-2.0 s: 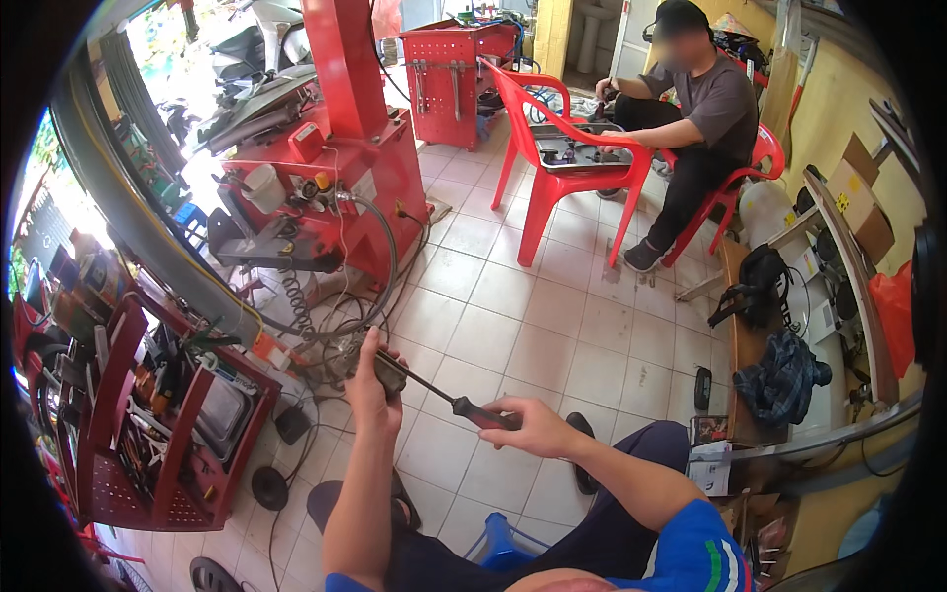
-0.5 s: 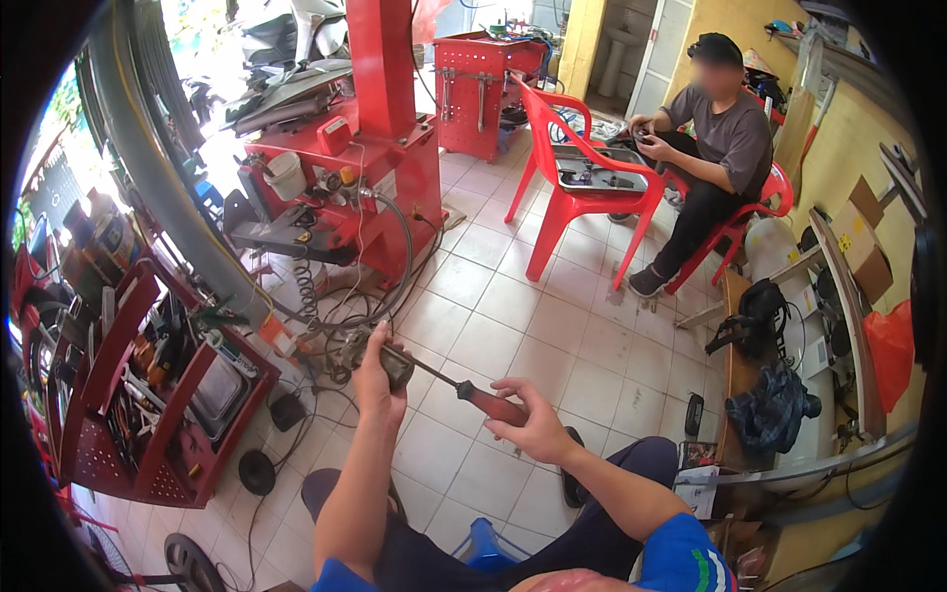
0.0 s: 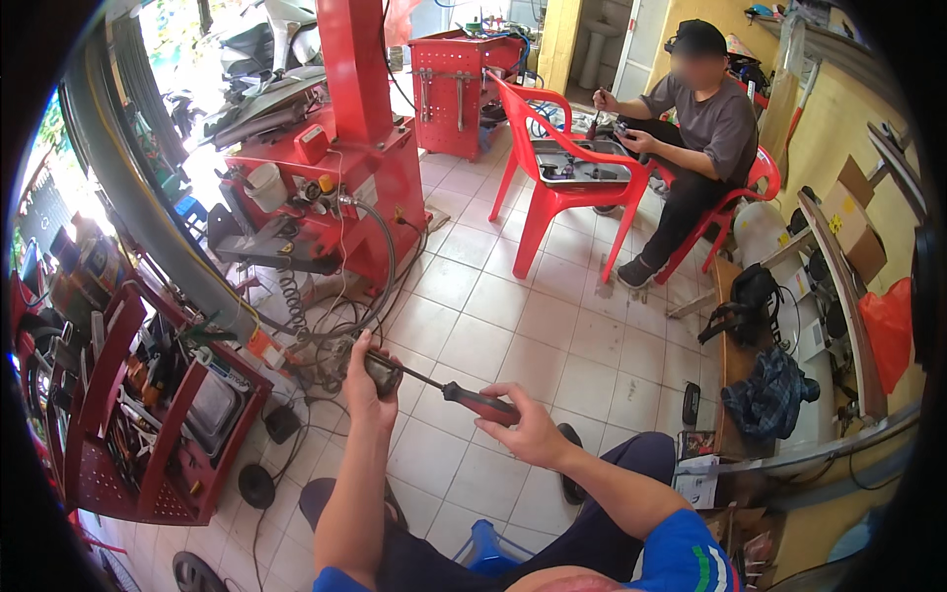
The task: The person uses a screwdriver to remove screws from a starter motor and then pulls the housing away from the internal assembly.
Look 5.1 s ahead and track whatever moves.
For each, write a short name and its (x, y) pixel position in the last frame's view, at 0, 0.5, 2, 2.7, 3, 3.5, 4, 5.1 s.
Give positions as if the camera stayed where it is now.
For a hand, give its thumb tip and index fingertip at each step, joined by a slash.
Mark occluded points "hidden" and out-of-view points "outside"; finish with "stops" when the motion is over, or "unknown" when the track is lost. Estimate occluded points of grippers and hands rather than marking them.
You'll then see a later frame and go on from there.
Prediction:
long screwdriver with red and black handle: (441, 386) (433, 399) (459, 387) (456, 384) (451, 392) (454, 406) (445, 415) (441, 420)
left hand: (367, 335)/(371, 341) (361, 333)/(364, 337) (312, 343)/(370, 338) (322, 338)/(377, 337) (362, 333)/(381, 344) (391, 340)/(390, 349) (393, 348)/(388, 353) (396, 348)/(394, 353)
right hand: (480, 424)/(487, 394) (473, 424)/(466, 424) (501, 412)/(490, 404) (495, 407)/(487, 402) (482, 419)/(486, 397) (472, 428)/(475, 424) (462, 462)/(455, 438) (458, 476)/(462, 456)

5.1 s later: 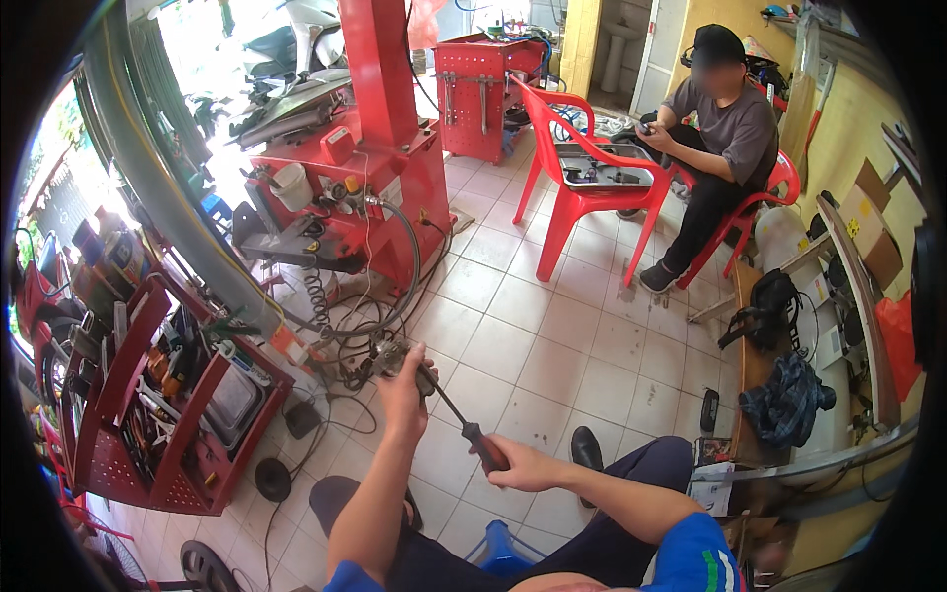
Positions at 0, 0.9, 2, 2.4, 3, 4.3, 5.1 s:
long screwdriver with red and black handle: (462, 419) (470, 419) (474, 418) (470, 419) (470, 416) (496, 391) (479, 409)
left hand: (420, 346)/(417, 352) (420, 340)/(420, 346) (411, 341)/(412, 344) (404, 340)/(407, 344) (399, 339)/(402, 334) (372, 332)/(386, 318) (342, 338)/(392, 317)
right hand: (476, 474)/(481, 455) (487, 473)/(479, 450) (479, 462)/(482, 451) (481, 466)/(483, 444) (489, 460)/(489, 437) (505, 445)/(510, 428) (496, 456)/(504, 445)

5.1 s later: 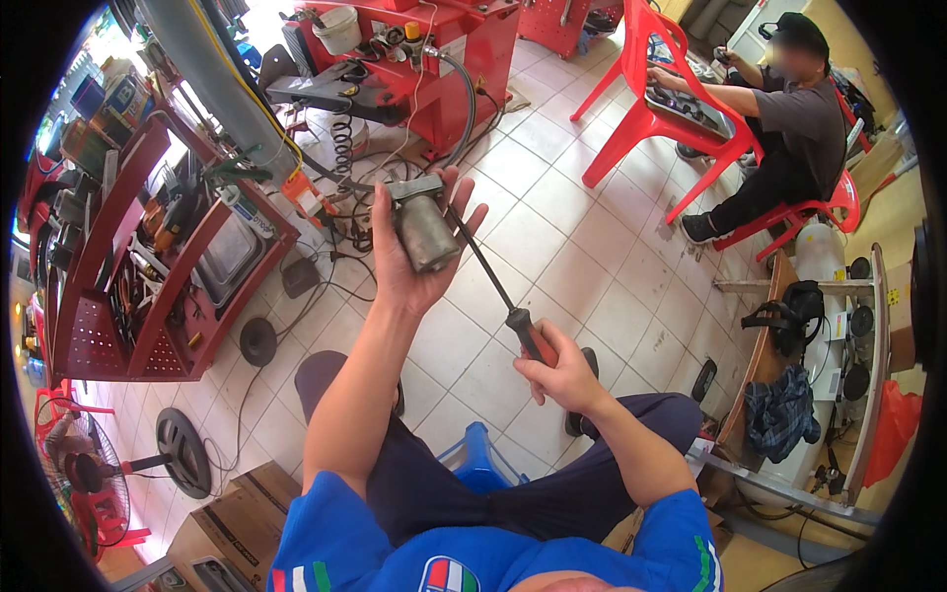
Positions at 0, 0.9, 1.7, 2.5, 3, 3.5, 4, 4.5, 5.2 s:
grey metal starter motor: (423, 223) hidden (433, 227) (447, 247) (446, 242) (447, 241) (443, 237) (443, 232) (450, 239)
long screwdriver with red and black handle: (509, 303) (508, 303) (495, 306) (497, 322) (498, 317) (496, 319) (498, 313) (497, 310) (538, 278)
right hand: (515, 362)/(526, 351) (515, 359)/(523, 351) (514, 370)/(510, 350) (486, 385)/(486, 375) (492, 387)/(493, 369) (492, 389)/(488, 358) (498, 391)/(495, 357) (506, 379)/(505, 339) (522, 342)/(525, 332)

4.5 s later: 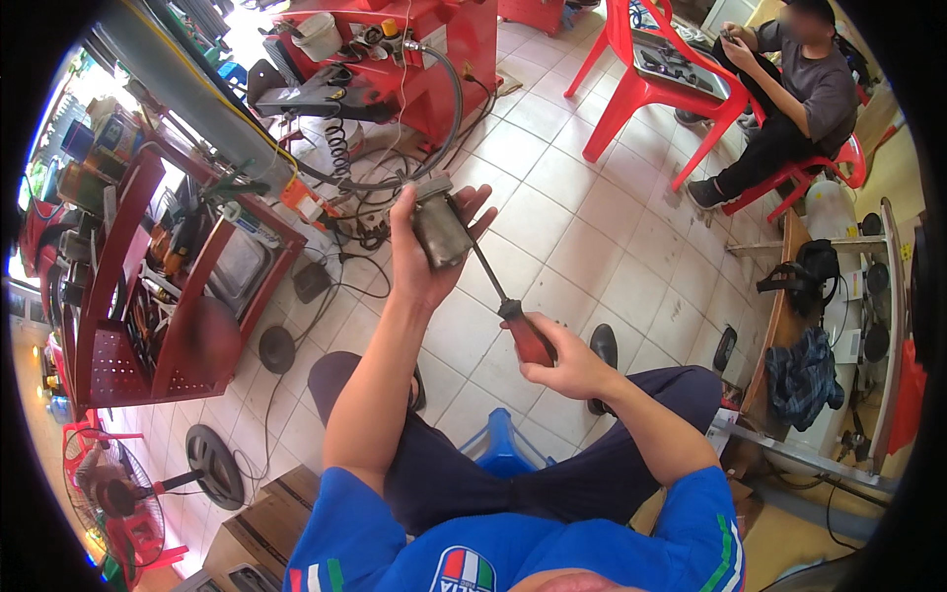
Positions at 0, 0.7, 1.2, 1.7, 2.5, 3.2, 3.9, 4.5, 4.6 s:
long screwdriver with red and black handle: (502, 295) (539, 258) (530, 272) (520, 284) (513, 289) (523, 286) (530, 286) (523, 295) (519, 295)
left hand: (402, 187)/(452, 174) (412, 192)/(455, 179) (390, 186)/(448, 187) (381, 185)/(431, 183) (380, 182)/(440, 181) (397, 182)/(456, 180) (387, 175)/(451, 166) (376, 177)/(446, 175) (376, 176)/(447, 173)
right hand: (516, 362)/(513, 323) (529, 324)/(532, 313) (528, 338)/(535, 326) (523, 349)/(526, 335) (520, 354)/(524, 340) (529, 353)/(532, 340) (530, 358)/(535, 344) (528, 366)/(529, 348) (526, 364)/(526, 348)

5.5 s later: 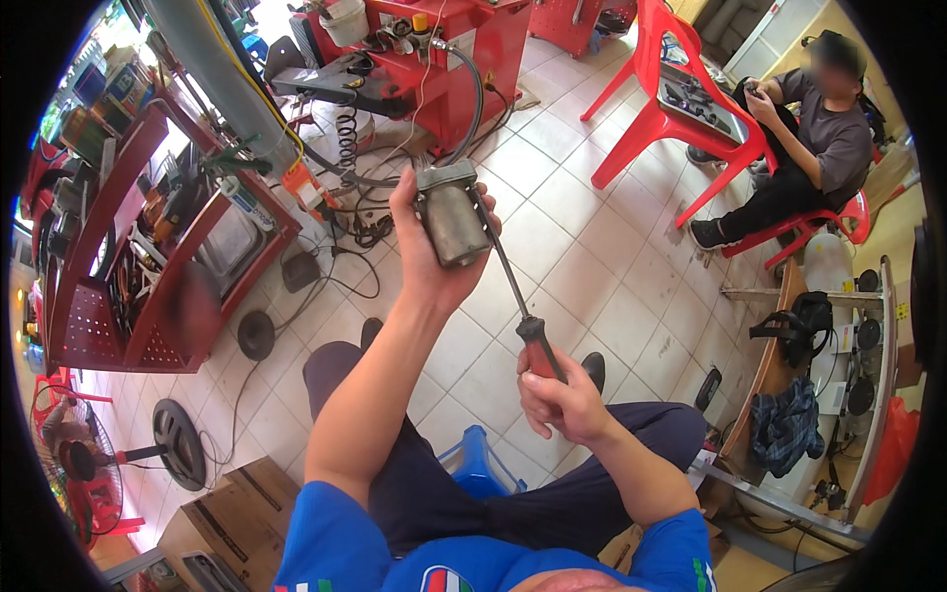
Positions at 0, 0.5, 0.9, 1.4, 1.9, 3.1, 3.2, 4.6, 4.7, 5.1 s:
grey metal starter motor: (453, 215) (456, 218) (452, 215) (442, 212) (453, 217) (452, 220) (455, 223) (541, 218) (534, 221) (505, 257)
long screwdriver with red and black handle: (524, 311) (516, 313) (511, 312) (515, 317) (506, 315) (503, 315) (502, 317) (606, 244) (603, 244) (558, 264)
left hand: (400, 171)/(466, 175) (410, 173)/(469, 174) (405, 170)/(467, 173) (380, 168)/(451, 175) (398, 170)/(465, 182) (461, 187)/(471, 194) (460, 188)/(469, 194) (460, 180)/(482, 188) (457, 176)/(500, 193) (466, 194)/(510, 220)
right hand: (525, 375)/(522, 374) (508, 389)/(508, 365) (507, 392)/(508, 365) (514, 387)/(524, 353) (510, 386)/(517, 352) (497, 377)/(499, 359) (492, 388)/(493, 370) (565, 242)/(548, 233) (564, 248)/(543, 237) (539, 277)/(524, 288)

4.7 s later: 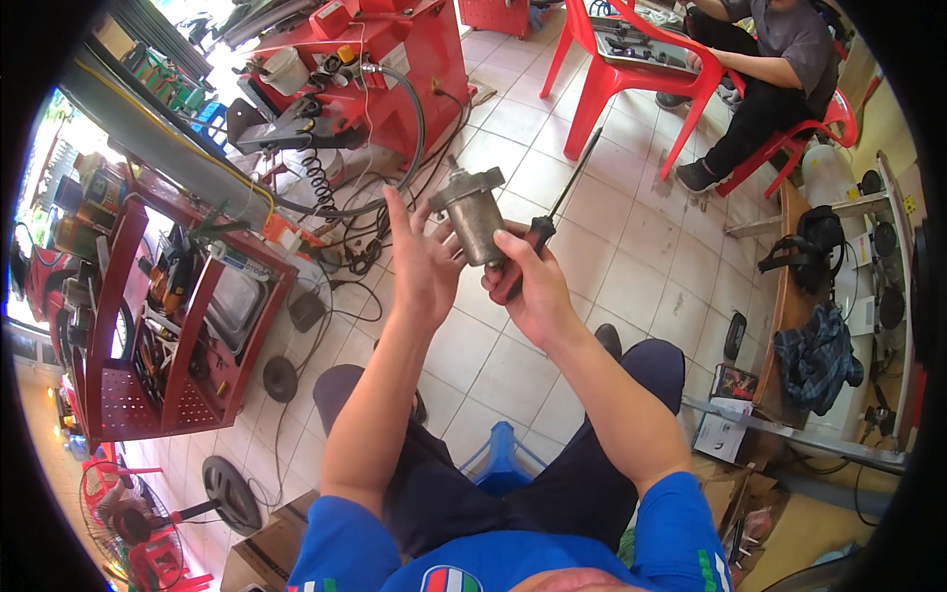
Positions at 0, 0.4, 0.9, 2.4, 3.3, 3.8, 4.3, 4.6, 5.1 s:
grey metal starter motor: (473, 213) (459, 255) (418, 238) (412, 243) (407, 246) (405, 247) (382, 243) (376, 240) (373, 238)
long screwdriver with red and black handle: (549, 216) (511, 248) (504, 304) (488, 312) (477, 318) (478, 319) (463, 316) (460, 312) (468, 290)
left hand: (384, 194)/(444, 195) (403, 207)/(459, 218) (360, 189)/(416, 198) (354, 191)/(402, 199) (362, 190)/(404, 203) (377, 202)/(402, 206) (351, 201)/(372, 200) (349, 198)/(365, 195) (341, 200)/(356, 199)
right hand: (505, 231)/(492, 225) (491, 266)/(486, 279) (497, 327)/(505, 343) (490, 355)/(492, 335) (476, 389)/(473, 357) (474, 392)/(473, 359) (463, 378)/(467, 354) (477, 366)/(481, 329) (485, 348)/(496, 319)

